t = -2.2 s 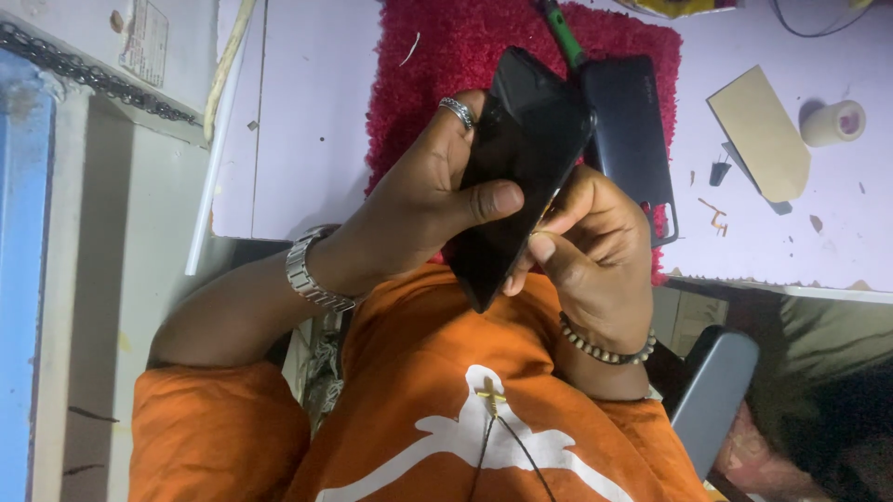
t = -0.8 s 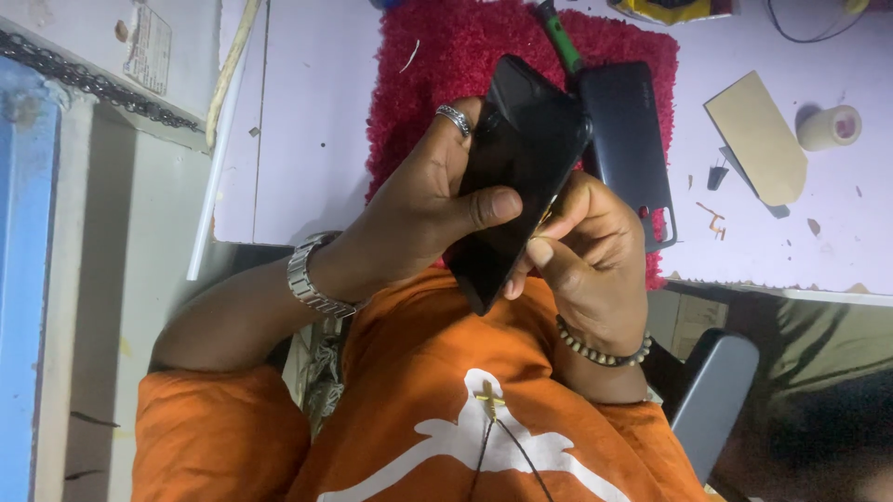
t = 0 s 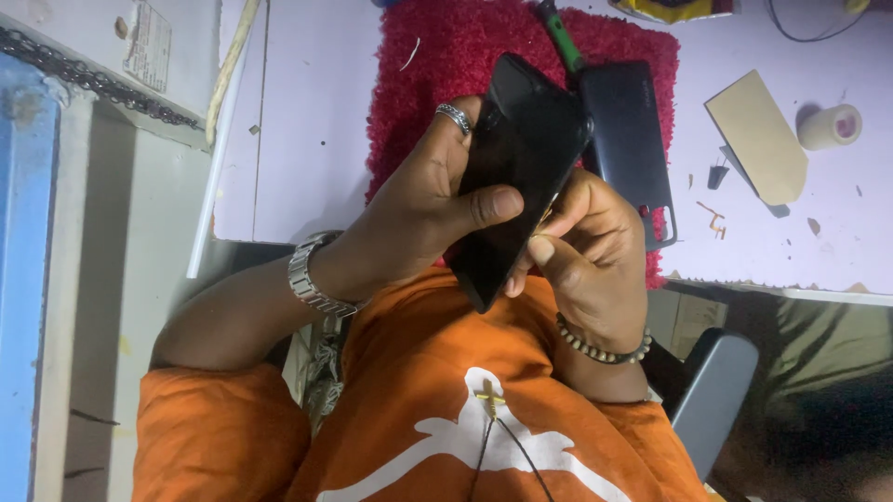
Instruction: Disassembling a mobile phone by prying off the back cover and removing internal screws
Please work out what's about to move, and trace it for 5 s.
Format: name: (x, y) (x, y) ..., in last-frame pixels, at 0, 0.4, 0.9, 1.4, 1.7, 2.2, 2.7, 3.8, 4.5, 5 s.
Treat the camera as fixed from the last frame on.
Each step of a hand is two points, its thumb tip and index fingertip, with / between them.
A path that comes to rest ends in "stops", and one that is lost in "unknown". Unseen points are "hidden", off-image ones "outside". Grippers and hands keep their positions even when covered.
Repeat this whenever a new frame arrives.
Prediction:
black smartphone with exposed battery: (515, 179) (516, 177) (513, 176) (513, 177) (514, 177) (515, 177) (514, 178) (456, 188) (477, 221) (496, 231)
left hand: (516, 198)/(523, 123) (516, 198)/(519, 126) (516, 195)/(520, 119) (515, 197)/(521, 123) (518, 196)/(519, 128) (517, 196)/(514, 127) (516, 196)/(510, 127) (351, 109)/(560, 106) (398, 125)/(519, 224) (502, 251)/(560, 257)
right hand: (527, 237)/(553, 236) (529, 234)/(554, 237) (528, 233)/(553, 235) (528, 232)/(553, 235) (529, 233)/(551, 234) (529, 233)/(553, 235) (527, 233)/(553, 233) (379, 265)/(409, 218) (474, 321)/(464, 330) (593, 308)/(614, 184)

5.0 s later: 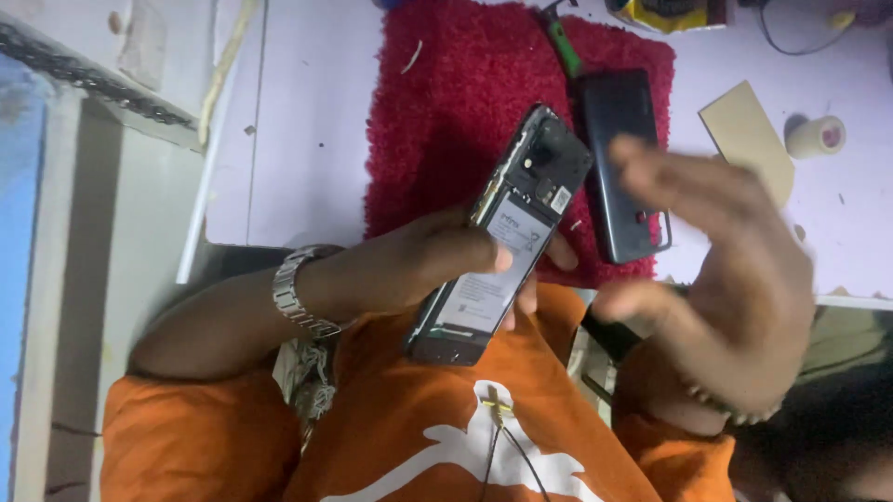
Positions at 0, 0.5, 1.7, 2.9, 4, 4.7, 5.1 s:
black smartphone with exposed battery: (500, 237) (498, 283) (490, 286) (493, 295) (487, 273) (487, 277) (499, 237)
left hand: (506, 257)/(561, 263) (518, 266)/(565, 315) (514, 280)/(535, 324) (505, 252)/(578, 314) (504, 278)/(537, 335) (506, 293)/(527, 327) (529, 268)/(518, 248)
right hand: (596, 315)/(620, 193) (548, 195)/(509, 139) (531, 230)/(523, 184) (568, 210)/(545, 127) (563, 223)/(569, 126) (551, 222)/(551, 123) (531, 221)/(541, 126)

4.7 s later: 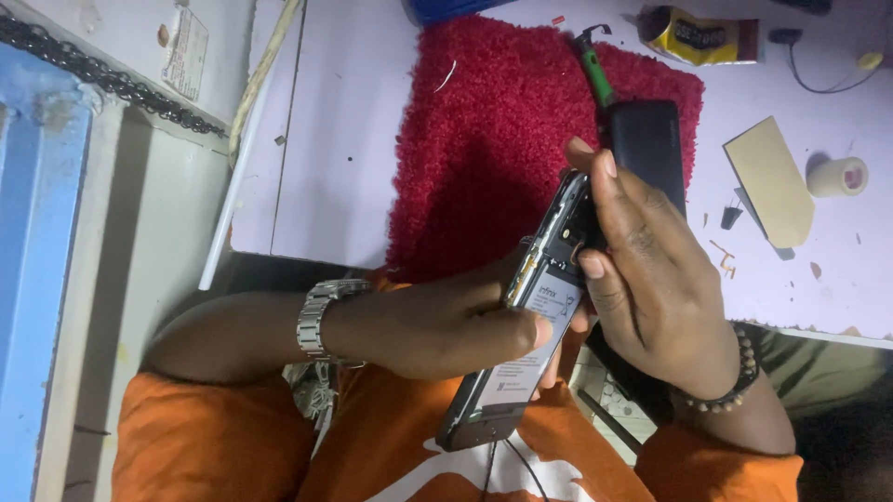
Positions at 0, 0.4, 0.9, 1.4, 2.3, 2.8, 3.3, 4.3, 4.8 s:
black smartphone with exposed battery: (523, 310) (533, 267) (536, 168) (536, 187) (552, 194) stops
left hand: (544, 330)/(556, 359) (565, 303)/(549, 277) (537, 207)/(504, 113) (546, 216)/(500, 125) (559, 231)/(535, 156) (559, 231)/(535, 153) (559, 234)/(533, 159) (560, 235)/(529, 163) (559, 233)/(526, 162)
right hand: (592, 260)/(600, 163) (569, 255)/(589, 165) (530, 259)/(528, 191) (584, 257)/(574, 242) (570, 257)/(581, 258) stops

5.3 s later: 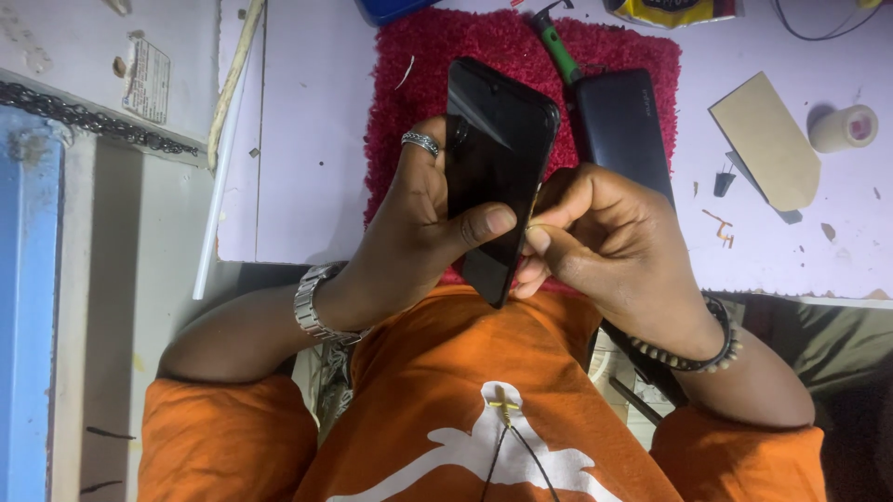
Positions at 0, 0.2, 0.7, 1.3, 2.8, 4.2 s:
black smartphone with exposed battery: (498, 179) (497, 179) (498, 178) (498, 178) (509, 181) (524, 214)
left hand: (508, 215)/(483, 146) (507, 215)/(481, 147) (507, 215)/(480, 148) (509, 216)/(480, 150) (513, 213)/(505, 125) (515, 239)/(533, 149)
right hand: (529, 238)/(540, 240) (530, 239)/(538, 240) (530, 239)/(538, 240) (530, 239)/(539, 240) (539, 229)/(551, 237) (553, 230)/(563, 261)

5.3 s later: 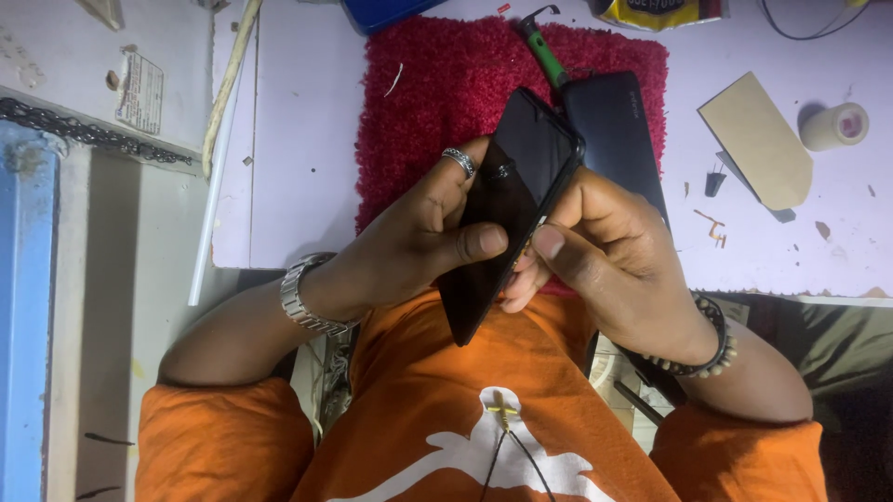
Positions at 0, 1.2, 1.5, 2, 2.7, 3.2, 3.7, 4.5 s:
black smartphone with exposed battery: (507, 212) (447, 175) (486, 188) (475, 214) (474, 225) (473, 232) (472, 235) (472, 243)
dark phone back cover: (615, 160) (615, 160) (615, 160) (615, 160) (615, 160) (615, 160) (616, 157) (514, 204)
green-handled screwdriver: (544, 54) (544, 54) (544, 54) (544, 54) (562, 70) (580, 86) (595, 108) (618, 144)
left hand: (499, 239)/(526, 145) (418, 203)/(439, 140) (442, 223)/(385, 103) (464, 282)/(477, 257) (484, 282)/(494, 262) (479, 284)/(485, 273) (471, 284)/(483, 283) (467, 288)/(481, 271)
right hand: (539, 229)/(546, 253) (462, 293)/(494, 213) (534, 240)/(521, 196) (468, 301)/(484, 253) (551, 43)/(552, 69) (573, 117)/(551, 61) (602, 200)/(640, 127) (630, 97)/(617, 98)

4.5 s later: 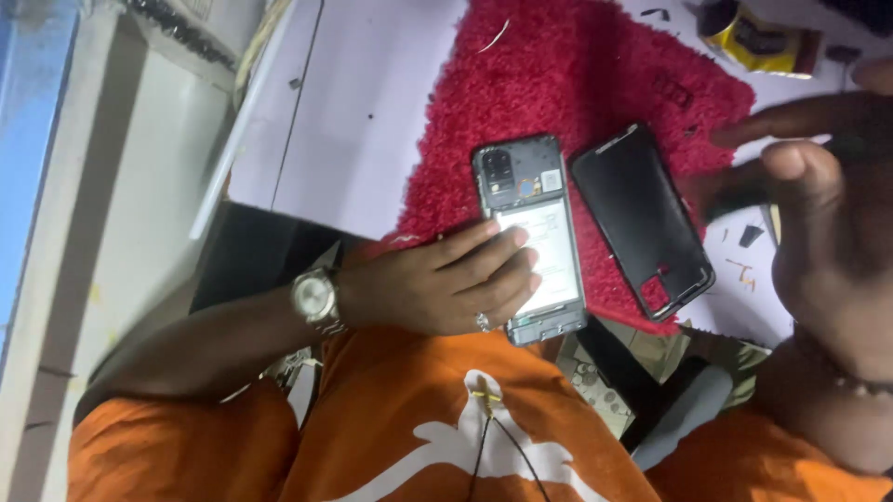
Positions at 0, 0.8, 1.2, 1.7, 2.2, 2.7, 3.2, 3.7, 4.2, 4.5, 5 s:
green-handled screwdriver: (754, 184) (588, 166) (583, 160) (568, 190) (569, 187) (568, 191) (567, 192) (565, 191) (576, 177) (653, 153) (798, 139)
left hand: (514, 287)/(535, 273) (519, 283)/(530, 265) (519, 282)/(530, 266) (516, 286)/(530, 266) (513, 286)/(530, 266) (513, 284)/(533, 267) (512, 290)/(535, 270) (508, 293)/(532, 270) (507, 292)/(531, 270) (509, 342)/(532, 274) (624, 218)/(622, 173)
right hand: (797, 139)/(755, 130) (570, 154)/(637, 135) (576, 154)/(636, 117) (544, 207)/(538, 177) (552, 205)/(544, 157) (557, 202)/(547, 162) (557, 216)/(553, 168) (555, 205)/(546, 160) (560, 192)/(543, 143) (632, 163)/(642, 111) (838, 112)/(796, 117)

